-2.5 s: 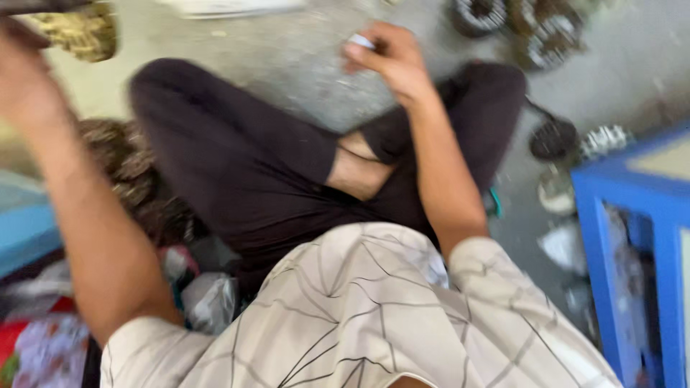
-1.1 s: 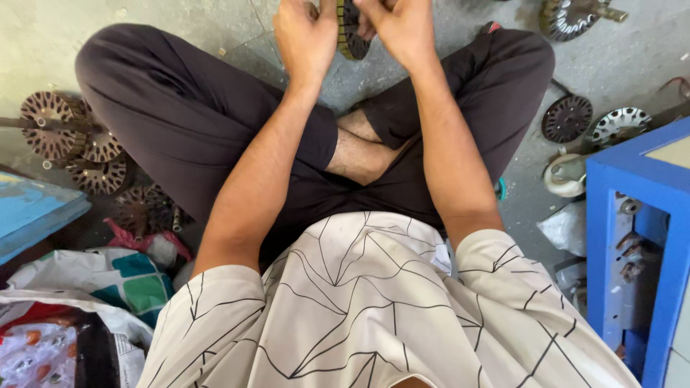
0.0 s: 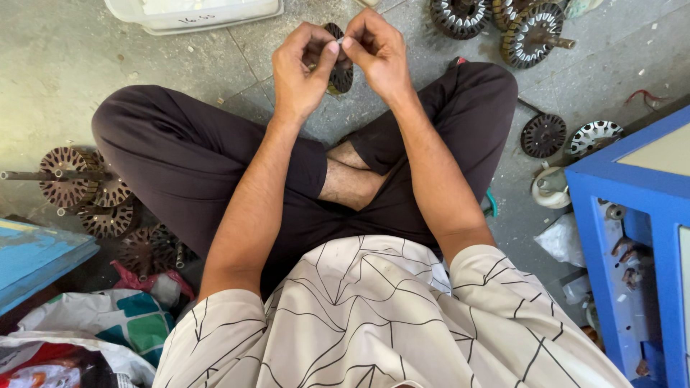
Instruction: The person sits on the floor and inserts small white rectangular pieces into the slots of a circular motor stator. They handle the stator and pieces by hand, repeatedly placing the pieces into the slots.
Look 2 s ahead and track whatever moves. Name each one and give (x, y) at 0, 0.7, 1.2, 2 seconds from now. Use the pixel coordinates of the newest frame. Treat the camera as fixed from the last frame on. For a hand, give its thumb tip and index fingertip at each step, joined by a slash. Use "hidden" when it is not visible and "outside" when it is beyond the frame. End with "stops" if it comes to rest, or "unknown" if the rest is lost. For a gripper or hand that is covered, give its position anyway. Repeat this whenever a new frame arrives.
round slotted motor stator with shaft: (337, 65) (332, 73) (320, 65) (328, 54)
small white rectangular piece: (340, 41) (340, 58) (320, 62) (327, 50)
left hand: (334, 42)/(331, 44) (320, 61)/(312, 43) (309, 52)/(303, 42) (306, 50)/(308, 28)
right hand: (344, 40)/(351, 40) (344, 61)/(344, 50) (326, 61)/(324, 55) (329, 48)/(328, 41)

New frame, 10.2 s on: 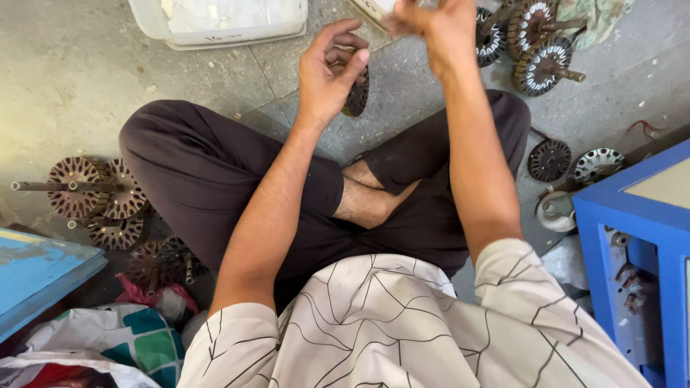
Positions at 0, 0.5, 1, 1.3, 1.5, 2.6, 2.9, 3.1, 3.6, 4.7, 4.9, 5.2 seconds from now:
round slotted motor stator with shaft: (355, 88) (355, 88) (355, 88) (355, 88) (355, 88) (355, 88) (355, 88) (358, 92) (352, 95) (375, 99) (375, 100) (366, 100)
small white rectangular piece: hidden (388, 89) (379, 67) (375, 67) (385, 68) (374, 85) (376, 76) (366, 87) hidden hidden hidden hidden
left hand: (366, 55)/(359, 25) (385, 82)/(385, 75) (371, 63)/(373, 60) (370, 69)/(372, 72) (382, 74)/(378, 79) (369, 83)/(365, 85) (354, 92)/(356, 75) (344, 80)/(345, 73) (339, 83)/(340, 76) (366, 99)/(370, 84) (368, 101)/(370, 85) (354, 98)/(359, 84)

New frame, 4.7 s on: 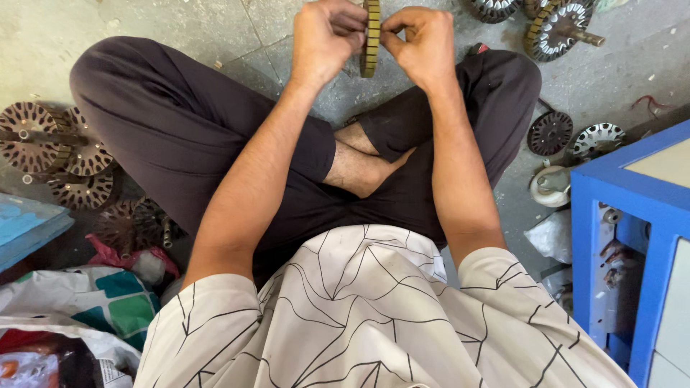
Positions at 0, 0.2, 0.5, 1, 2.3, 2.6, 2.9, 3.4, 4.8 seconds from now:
round slotted motor stator with shaft: (371, 36) (369, 37) (356, 37) (340, 37) (365, 39) (365, 39) (365, 39) (365, 39) (348, 23)
small white rectangular piece: hidden hidden hidden hidden outside outside outside (377, 2) (352, 17)
left hand: (360, 34)/(366, 15) (362, 37)/(366, 17) (347, 33)/(353, 14) (331, 22)/(326, 14) outside outside outside outside (333, 6)/outside
right hand: (385, 34)/(385, 27) (388, 37)/(388, 30) (372, 34)/(375, 28) (356, 19)/(357, 13) (377, 4)/outside outside outside outside/(388, 1) (358, 15)/(357, 8)

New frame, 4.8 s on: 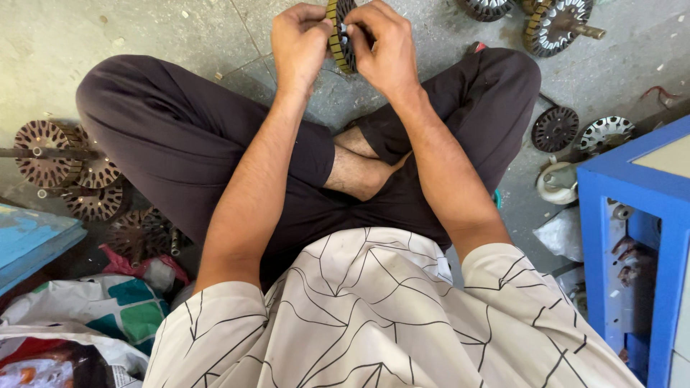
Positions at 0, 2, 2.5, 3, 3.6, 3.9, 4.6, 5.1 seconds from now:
round slotted motor stator with shaft: (342, 34) (325, 27) (322, 7) (356, 38) (445, 126) (463, 140) (569, 195) (570, 153)
left hand: (327, 19)/(329, 11) (295, 4)/outside outside outside (459, 78)/(436, 81) (487, 100)/(459, 98) (595, 162)/(568, 157) (594, 119)/(562, 122)

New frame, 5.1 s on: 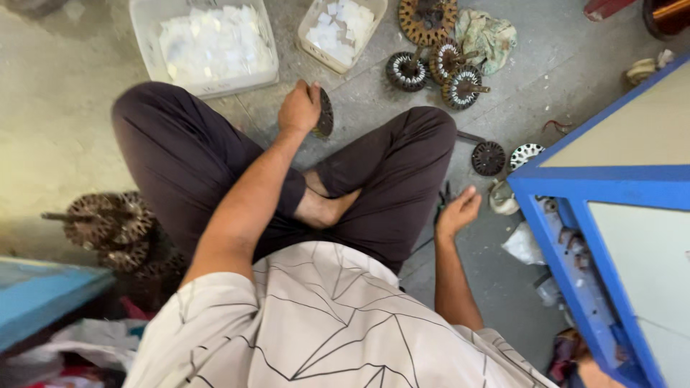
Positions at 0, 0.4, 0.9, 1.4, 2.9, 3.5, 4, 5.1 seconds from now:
round slotted motor stator with shaft: (322, 112) (314, 109) (287, 110) (280, 121) (274, 110) (261, 85) stops
small bunch of white rectangular pieces: hidden (440, 148) (306, 123) (304, 122) (284, 146) (276, 135) (278, 136) (264, 53)
left hand: (319, 77)/(309, 88) (308, 71)/(302, 80) (269, 63)/(265, 75) (273, 107)/(261, 94) (278, 142)/(275, 136) (280, 132)/(276, 128) (278, 129)/(276, 130) (261, 51)/(258, 53)
right hand: (481, 177)/(469, 192) (435, 128)/(432, 139) (303, 104)/(302, 115) (290, 104)/(300, 110) (273, 134)/(278, 128) (272, 128)/(276, 126) (273, 125)/(277, 126) (268, 50)/(271, 49)

